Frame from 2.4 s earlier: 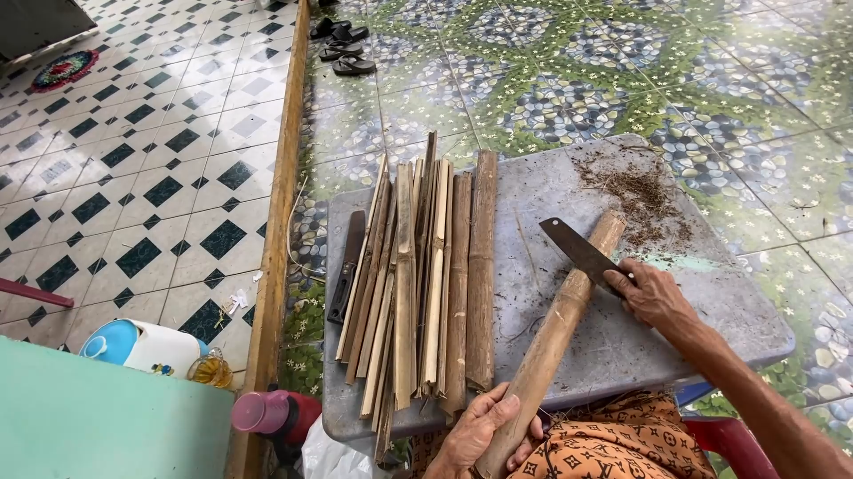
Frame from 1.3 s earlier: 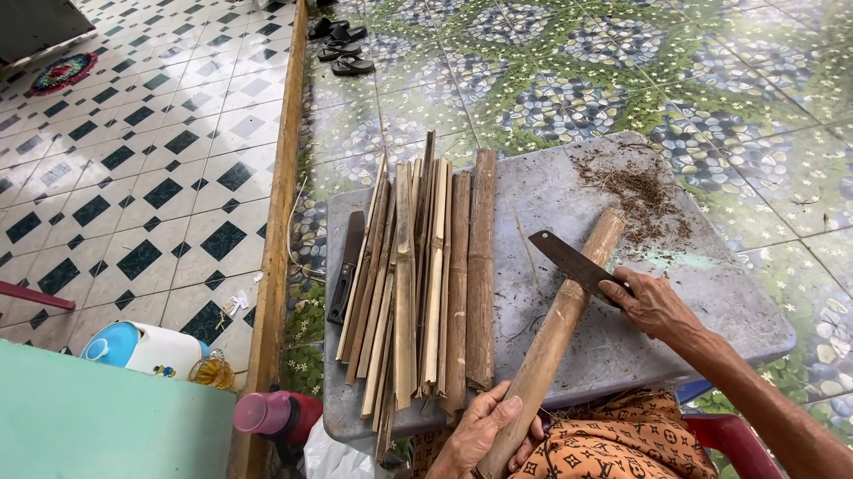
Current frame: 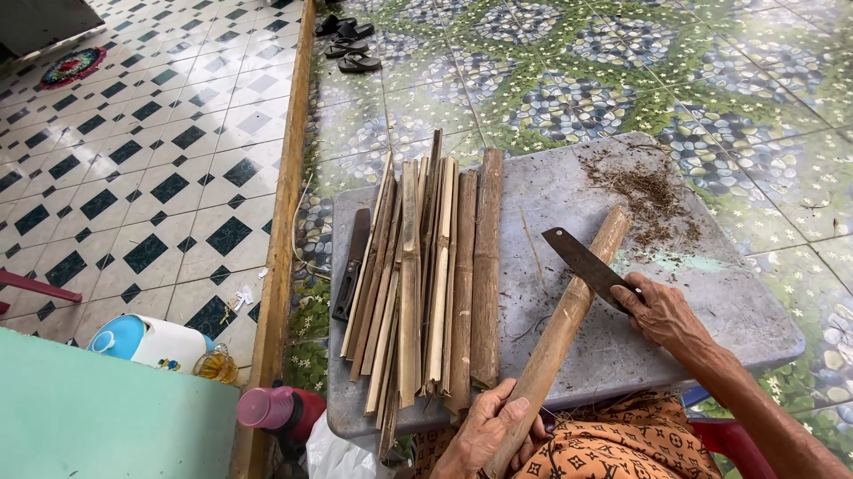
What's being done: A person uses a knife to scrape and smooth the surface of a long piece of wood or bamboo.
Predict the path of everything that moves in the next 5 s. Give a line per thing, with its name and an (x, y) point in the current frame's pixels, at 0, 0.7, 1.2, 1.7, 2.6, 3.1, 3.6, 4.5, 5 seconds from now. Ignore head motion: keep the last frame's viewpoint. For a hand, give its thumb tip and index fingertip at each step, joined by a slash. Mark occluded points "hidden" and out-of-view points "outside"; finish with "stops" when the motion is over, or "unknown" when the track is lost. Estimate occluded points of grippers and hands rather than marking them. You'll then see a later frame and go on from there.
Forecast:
wide-bladed knife with wooden handle: (597, 274) (589, 284) (622, 264) (632, 263) (631, 269) (646, 290) (639, 301) (652, 297) (644, 301)
left hand: (529, 395)/(539, 388) (530, 394)/(532, 381) (522, 398)/(505, 377) (528, 397)/(534, 383) (527, 394)/(534, 384) (525, 394)/(510, 374) (528, 395)/(537, 390) (525, 396)/(515, 373) (527, 396)/(516, 375)
right hand: (617, 290)/(617, 296) (613, 297)/(610, 307) (643, 282)/(632, 290) (646, 280)/(640, 286) (658, 290)/(650, 281) (674, 328)/(671, 301) (661, 340)/(650, 300) (675, 332)/(672, 329) (674, 334)/(670, 318)

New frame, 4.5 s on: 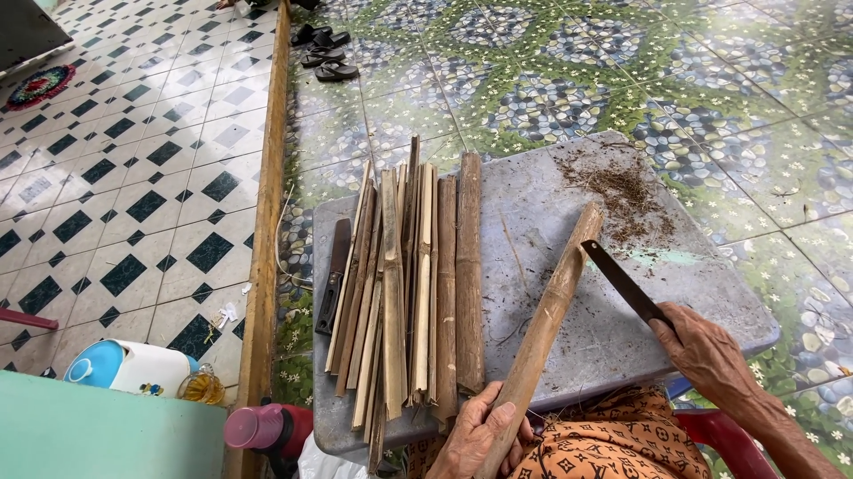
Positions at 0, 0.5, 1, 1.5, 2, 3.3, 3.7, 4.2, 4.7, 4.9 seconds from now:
wide-bladed knife with wooden handle: (633, 294) (625, 298) (615, 273) (593, 206) (589, 216) (593, 221) (572, 253) (583, 242) (580, 245) (568, 265)
left hand: (511, 402)/(503, 378) (513, 401)/(503, 380) (515, 399)/(525, 391) (521, 404)/(533, 395) (521, 405)/(533, 394) (522, 407)/(534, 392) (520, 406)/(530, 398) stops
right hand: (656, 327)/(654, 324) (655, 330)/(651, 313) (647, 298)/(642, 296) (609, 212)/(611, 219) (609, 226)/(608, 226) (613, 232)/(610, 237) (597, 266)/(594, 264) (599, 249)/(606, 267) (599, 254)/(597, 262) (590, 274)/(589, 281)

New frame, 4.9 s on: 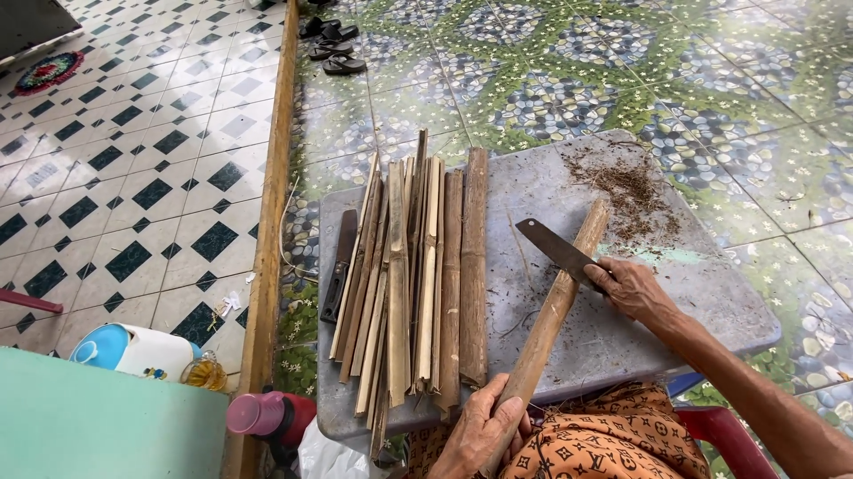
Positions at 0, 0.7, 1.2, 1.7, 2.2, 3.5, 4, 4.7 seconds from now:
wide-bladed knife with wooden handle: (570, 259) (548, 279) (544, 290) (598, 204) (595, 218) (563, 264) (565, 280) (574, 252)
right hand: (592, 269)/(591, 277) (578, 291)/(574, 297) (570, 300)/(568, 307) (615, 215)/(619, 227) (612, 223)/(615, 240) (598, 295)/(587, 266) (599, 312)/(588, 282) (609, 278)/(599, 257)

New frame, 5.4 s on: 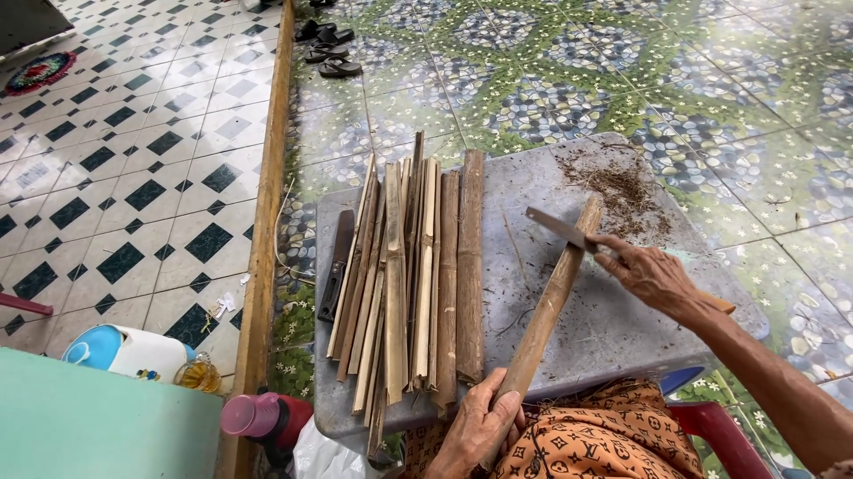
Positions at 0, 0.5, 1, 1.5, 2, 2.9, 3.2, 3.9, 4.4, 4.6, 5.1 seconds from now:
wide-bladed knife with wooden handle: (573, 236) (584, 217) (585, 210) (587, 210) (579, 227) (590, 216) (592, 208) (570, 249) (590, 208) (576, 236) (583, 214)
left hand: (521, 389)/(526, 389) (520, 391)/(527, 393) (519, 392)/(528, 395) (521, 390)/(530, 390) (521, 390)/(530, 385) (521, 394)/(529, 386) (522, 395)/(528, 381) (516, 382)/(529, 381) (515, 383)/(521, 372) (513, 384)/(509, 366) (515, 385)/(522, 374)
right hand: (602, 262)/(595, 239) (608, 242)/(606, 221) (607, 232)/(603, 216) (610, 236)/(608, 216) (609, 252)/(605, 229) (614, 238)/(608, 221) (612, 230)/(610, 213) (601, 280)/(595, 256) (609, 228)/(606, 214) (604, 262)/(600, 239) (602, 237)/(602, 217)

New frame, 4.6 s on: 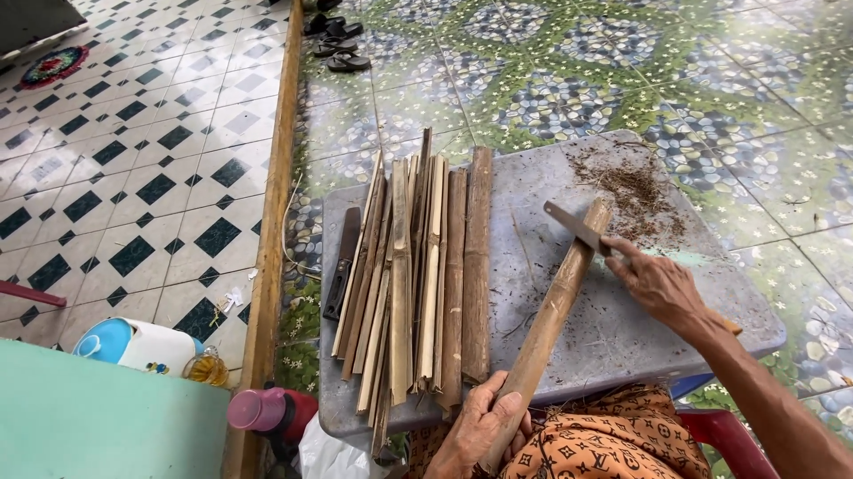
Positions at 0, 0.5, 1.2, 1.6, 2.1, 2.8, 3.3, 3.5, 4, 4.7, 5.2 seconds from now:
wide-bladed knife with wooden handle: (586, 236) (594, 214) (593, 207) (595, 209) (576, 257) (592, 212) (591, 209) (589, 207) (584, 201) (580, 200) (588, 190)
left hand: (519, 388)/(516, 368) (522, 388)/(529, 377) (519, 389)/(499, 369) (515, 391)/(496, 365) (516, 389)/(527, 382) (516, 390)/(528, 387) (516, 389)/(501, 370) (516, 389)/(498, 373) stops
right hand: (615, 263)/(611, 239) (613, 237)/(614, 217) (607, 229)/(611, 208) (608, 229)/(610, 207) (606, 287)/(605, 256) (608, 233)/(609, 215) (607, 231)/(609, 214) (601, 228)/(605, 211) (594, 218)/(594, 208) (591, 216)/(592, 202) (602, 209)/(598, 196)

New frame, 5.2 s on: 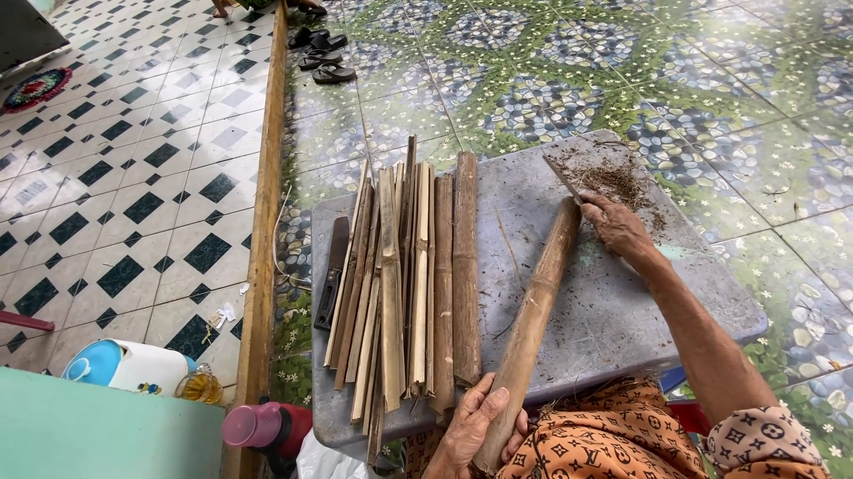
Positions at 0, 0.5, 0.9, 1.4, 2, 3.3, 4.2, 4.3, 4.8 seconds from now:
left hand: (507, 389)/(484, 375) (503, 388)/(482, 369) (503, 386)/(487, 368) (502, 386)/(481, 368) (503, 385)/(482, 368) (505, 382)/(508, 367) (505, 383)/(488, 362) (505, 384)/(483, 365) (506, 383)/(513, 373)
right hand: (584, 206)/(581, 194) (580, 208)/(575, 191) (579, 208)/(577, 193) (576, 210)/(576, 194) (574, 212)/(576, 195) (570, 216)/(574, 196) stops

